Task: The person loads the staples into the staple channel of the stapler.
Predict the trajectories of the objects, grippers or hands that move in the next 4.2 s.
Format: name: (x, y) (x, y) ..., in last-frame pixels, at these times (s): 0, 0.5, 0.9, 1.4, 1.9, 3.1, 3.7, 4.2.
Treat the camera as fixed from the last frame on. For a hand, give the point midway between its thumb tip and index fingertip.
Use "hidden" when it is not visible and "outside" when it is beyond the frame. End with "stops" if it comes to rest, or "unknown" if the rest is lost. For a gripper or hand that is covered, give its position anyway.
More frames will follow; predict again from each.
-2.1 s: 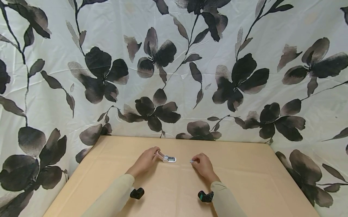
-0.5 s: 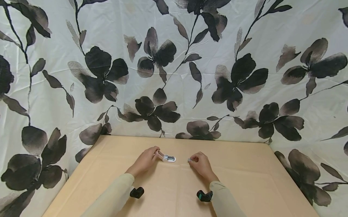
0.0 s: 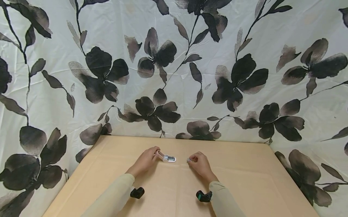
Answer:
silver strip of staples: (189, 160) (188, 160) (186, 159) (184, 159) (183, 159) (179, 159) stops
right hand: (188, 162) (186, 162) (185, 161) (183, 161) (182, 161) (179, 161) (178, 161) (176, 161)

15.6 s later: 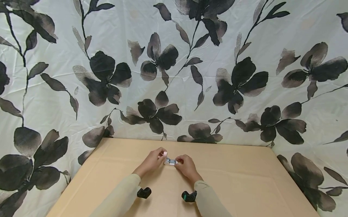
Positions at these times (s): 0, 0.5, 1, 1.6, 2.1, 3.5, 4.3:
left hand: (165, 156) (166, 156) (167, 156) (168, 155) (169, 156) (172, 157) (174, 158)

